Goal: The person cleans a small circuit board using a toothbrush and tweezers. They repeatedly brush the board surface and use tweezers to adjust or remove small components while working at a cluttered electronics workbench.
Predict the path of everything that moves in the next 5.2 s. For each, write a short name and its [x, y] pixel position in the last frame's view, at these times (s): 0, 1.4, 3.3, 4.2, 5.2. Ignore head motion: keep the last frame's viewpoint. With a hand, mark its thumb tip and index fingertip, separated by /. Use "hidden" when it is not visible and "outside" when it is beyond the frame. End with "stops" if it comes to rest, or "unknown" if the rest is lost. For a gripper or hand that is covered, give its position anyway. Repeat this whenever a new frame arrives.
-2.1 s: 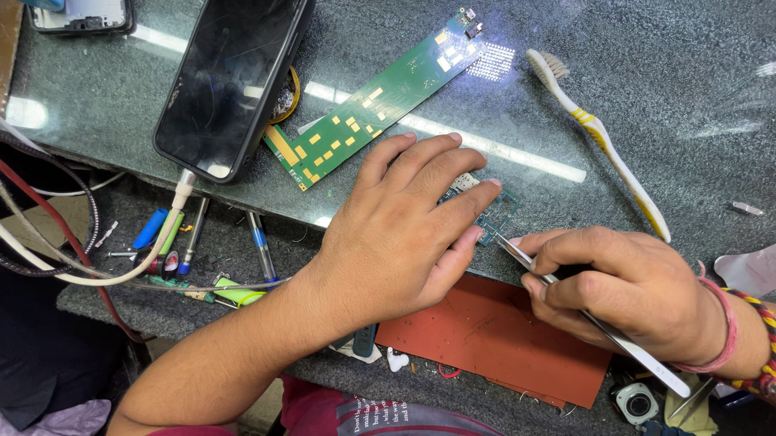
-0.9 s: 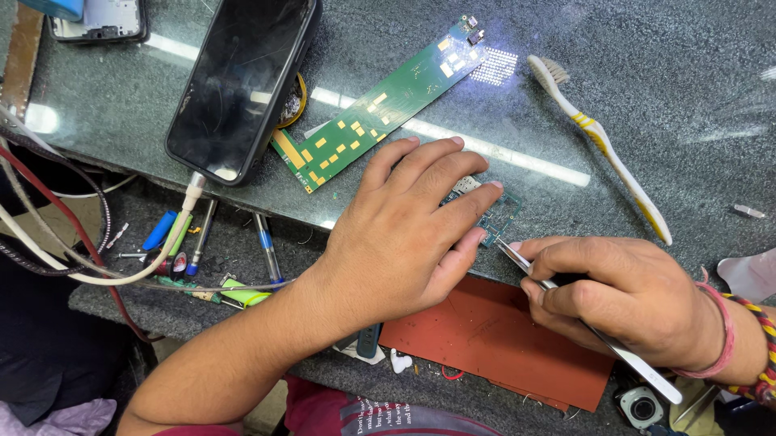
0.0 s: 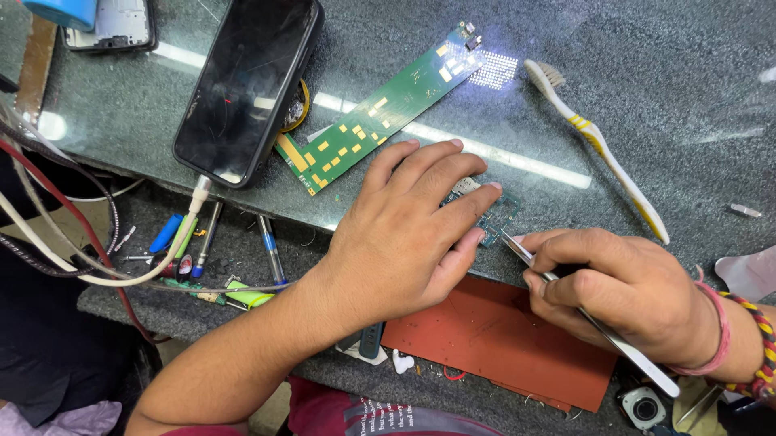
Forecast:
metal tweezers: [589, 315] [604, 300] [615, 282] [625, 281] [617, 280]
right hand: [529, 287]/[560, 291] [537, 264]/[571, 271] [544, 251]/[578, 251] [551, 246]/[590, 249] [545, 249]/[581, 253]

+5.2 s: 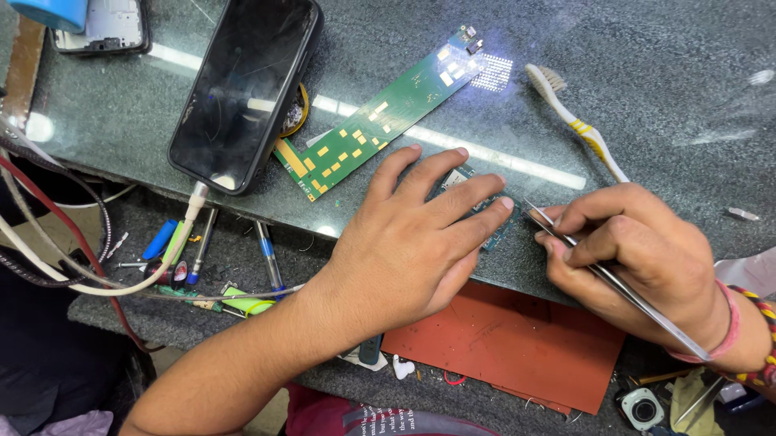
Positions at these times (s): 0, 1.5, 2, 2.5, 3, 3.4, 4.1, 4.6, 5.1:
metal tweezers: [617, 281] [638, 272] [637, 268] [640, 272] [635, 271] [630, 272] [630, 267] stops
left hand: [471, 255]/[503, 207] [493, 260]/[503, 214] stops

